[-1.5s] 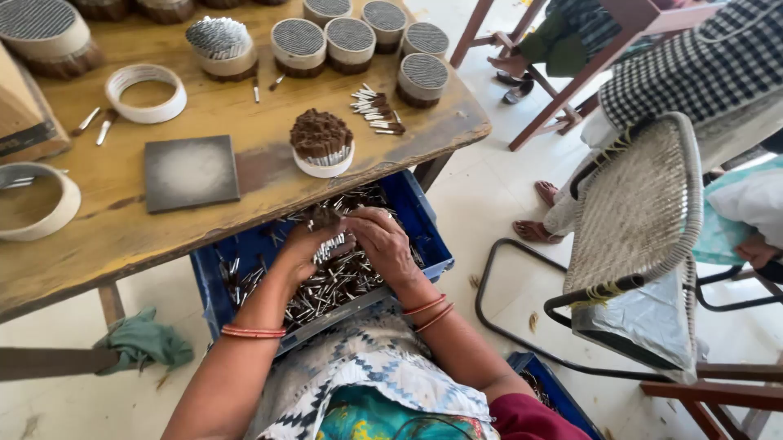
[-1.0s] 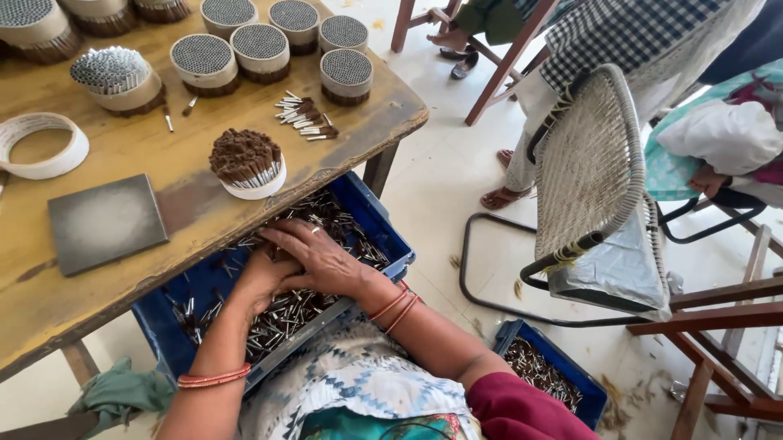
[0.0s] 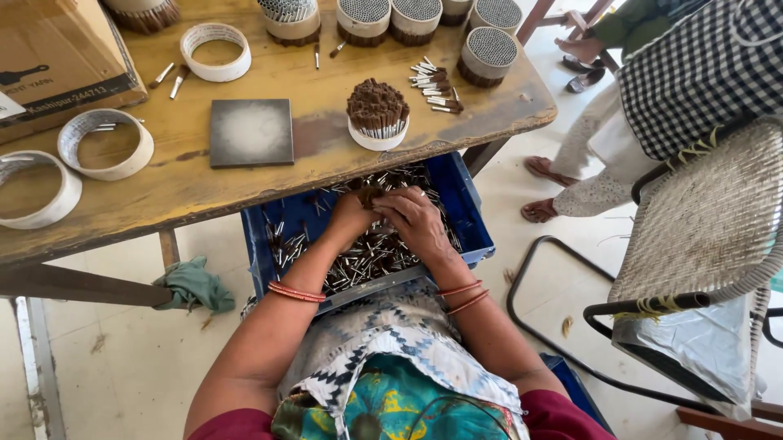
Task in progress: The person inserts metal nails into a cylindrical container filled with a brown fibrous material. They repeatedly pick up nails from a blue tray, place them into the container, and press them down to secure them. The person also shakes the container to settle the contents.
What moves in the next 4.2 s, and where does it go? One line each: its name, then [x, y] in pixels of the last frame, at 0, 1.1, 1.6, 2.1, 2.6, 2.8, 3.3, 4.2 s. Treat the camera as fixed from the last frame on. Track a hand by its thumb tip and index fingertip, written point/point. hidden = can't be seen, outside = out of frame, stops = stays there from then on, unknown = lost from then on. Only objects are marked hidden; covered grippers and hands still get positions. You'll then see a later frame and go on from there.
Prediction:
large bunch of brown brush tips with metal ferrules: [371, 202] [369, 207] [370, 201] [376, 198] [369, 205] [374, 219] [378, 222] [374, 207]
left hand: [384, 211]/[386, 198] [382, 189]/[382, 185] [387, 205]/[386, 190] [393, 211]/[391, 193] [384, 195]/[385, 189] [391, 218]/[395, 204] [395, 230]/[401, 217] [374, 193]/[380, 191]
right hand: [381, 213]/[378, 199] [393, 207]/[393, 199] [390, 207]/[392, 195] [392, 204]/[388, 190] [386, 215]/[393, 199] [365, 243]/[369, 185] [370, 245]/[363, 193] [378, 226]/[377, 219]

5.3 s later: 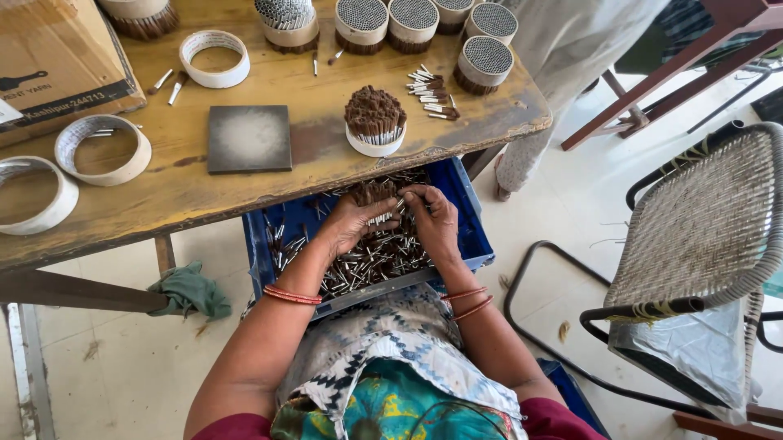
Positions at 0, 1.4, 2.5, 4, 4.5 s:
large bunch of brown brush tips with metal ferrules: [377, 205] [369, 219] [374, 210] [385, 201] [390, 207]
left hand: [392, 204]/[395, 197] [383, 218]/[384, 207] [383, 220]/[381, 202] [395, 217]/[389, 192] [406, 227]/[403, 188]
right hand: [408, 194]/[404, 191] [364, 242]/[363, 204] [377, 217]/[373, 202] [394, 203]/[396, 189] [403, 198]/[401, 192]

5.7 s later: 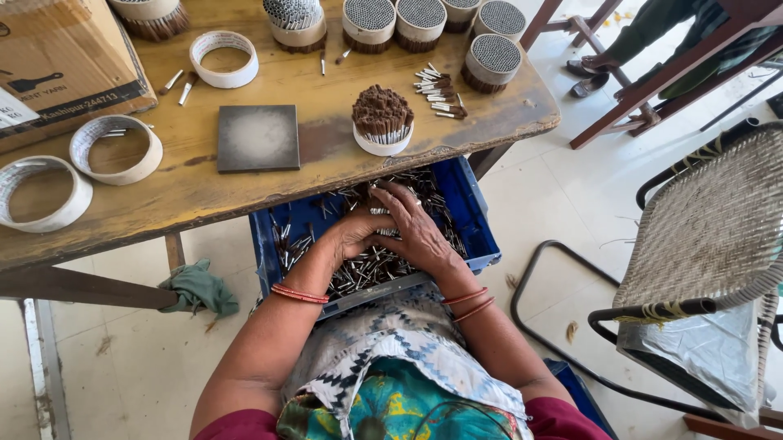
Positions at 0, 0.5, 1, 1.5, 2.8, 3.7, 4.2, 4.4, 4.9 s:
large bunch of brown brush tips with metal ferrules: [383, 216] [383, 202] [388, 209] [364, 165] [324, 97] [344, 106] [334, 107] [335, 108] [323, 106]
left hand: [397, 226]/[400, 207] [393, 212]/[384, 185] [400, 231]/[396, 172] [353, 173]/[364, 147] [349, 93]/[344, 82] [371, 128]/[361, 76] [346, 98]/[345, 102] [351, 102]/[348, 105] [339, 99]/[341, 102]
right hand: [378, 240]/[374, 192] [401, 221]/[398, 190] [396, 220]/[391, 196] [387, 157]/[383, 140] [354, 137]/[357, 58] [364, 110]/[356, 85] [385, 129]/[381, 115] stops

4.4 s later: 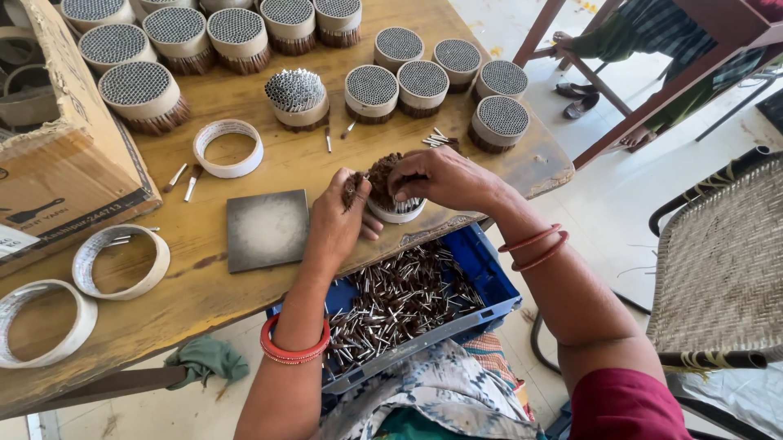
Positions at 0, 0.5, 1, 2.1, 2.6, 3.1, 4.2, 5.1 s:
white ring packed with brown brush tips: [394, 191] [394, 191] [394, 191] [394, 191] [391, 196] [390, 194] [394, 191] [377, 181]
large bunch of brown brush tips with metal ferrules: [352, 187] [340, 186] [337, 181] [360, 208] hidden hidden hidden hidden
small bunch of brown brush tips with metal ferrules: [440, 142] [440, 142] [440, 142] [440, 142] [440, 142] [440, 142] hidden [436, 160]
left hand: [369, 181]/[365, 182] [357, 179]/[357, 179] [356, 172]/[358, 167] [380, 202]/[362, 155] [414, 238]/[365, 142] [411, 232]/[362, 141] [415, 229]/[362, 145] [413, 209]/[358, 140]
right hand: [400, 200]/[392, 187] [402, 203]/[398, 188] [385, 220]/[374, 156] [356, 231]/[348, 198] [415, 216]/[409, 209] [412, 223]/[394, 211] [411, 189]/[400, 153] [450, 183]/[429, 139]

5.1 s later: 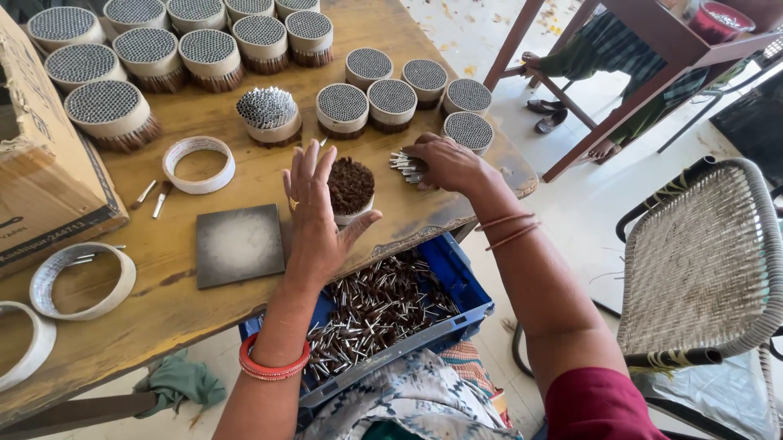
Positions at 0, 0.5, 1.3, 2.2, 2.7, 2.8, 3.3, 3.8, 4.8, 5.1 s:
white ring packed with brown brush tips: [349, 191] [349, 191] [349, 191] [349, 191] [349, 191] [349, 191] [349, 191] [349, 191] [361, 212] [365, 214]
small bunch of brown brush tips with metal ferrules: [411, 167] [418, 186] [419, 183] [413, 185] [410, 184] [412, 192] [405, 202] [376, 217] [362, 209] [368, 209]
left hand: [384, 215]/[327, 148] [402, 181]/[406, 148] [378, 158]/[383, 135] [374, 145]/[382, 127] [381, 159]/[387, 137] [382, 159]/[387, 138] [414, 222]/[395, 175] [378, 210]/[379, 197] [382, 247]/[345, 165] [390, 250]/[347, 161]
right hand: [425, 190]/[404, 147] [440, 184]/[445, 173] [452, 196]/[434, 174] [454, 148]/[430, 128] [412, 208]/[404, 166] [410, 210]/[404, 181] [413, 215]/[412, 196] [380, 222]/[374, 195] [380, 237]/[356, 225] [400, 238]/[372, 229]

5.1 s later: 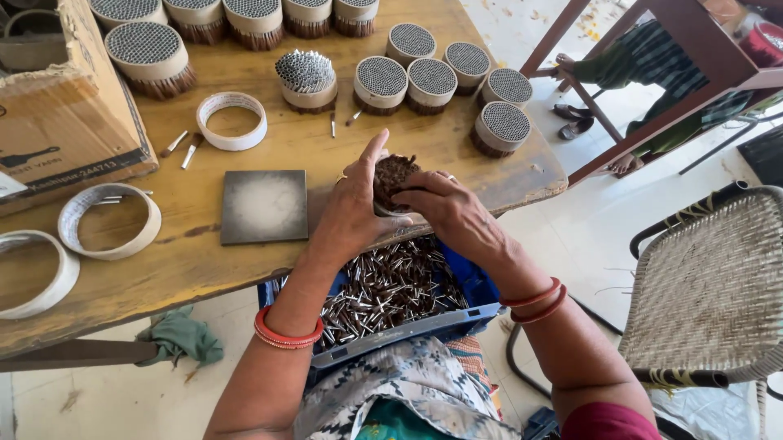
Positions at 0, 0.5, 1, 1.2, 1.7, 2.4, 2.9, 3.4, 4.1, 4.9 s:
white ring packed with brown brush tips: [393, 185] [392, 183] [389, 187] [391, 179] [386, 182] [398, 185] [384, 185] [378, 174] [398, 186] [401, 195]
left hand: [410, 226]/[381, 131] [419, 220]/[365, 132] [419, 213]/[352, 128] [410, 217]/[352, 125] [408, 214]/[343, 130] [417, 222]/[360, 131] [404, 218]/[348, 126] [400, 158]/[392, 151] [394, 149]/[405, 151] [402, 169]/[407, 165]
right hand: [423, 214]/[396, 202] [412, 192]/[399, 175] [390, 216]/[398, 128] [427, 179]/[431, 104] [391, 219]/[400, 131] [396, 205]/[405, 138] [446, 225]/[439, 222] [385, 364]/[387, 361] [375, 373]/[389, 349] [434, 213]/[441, 206]

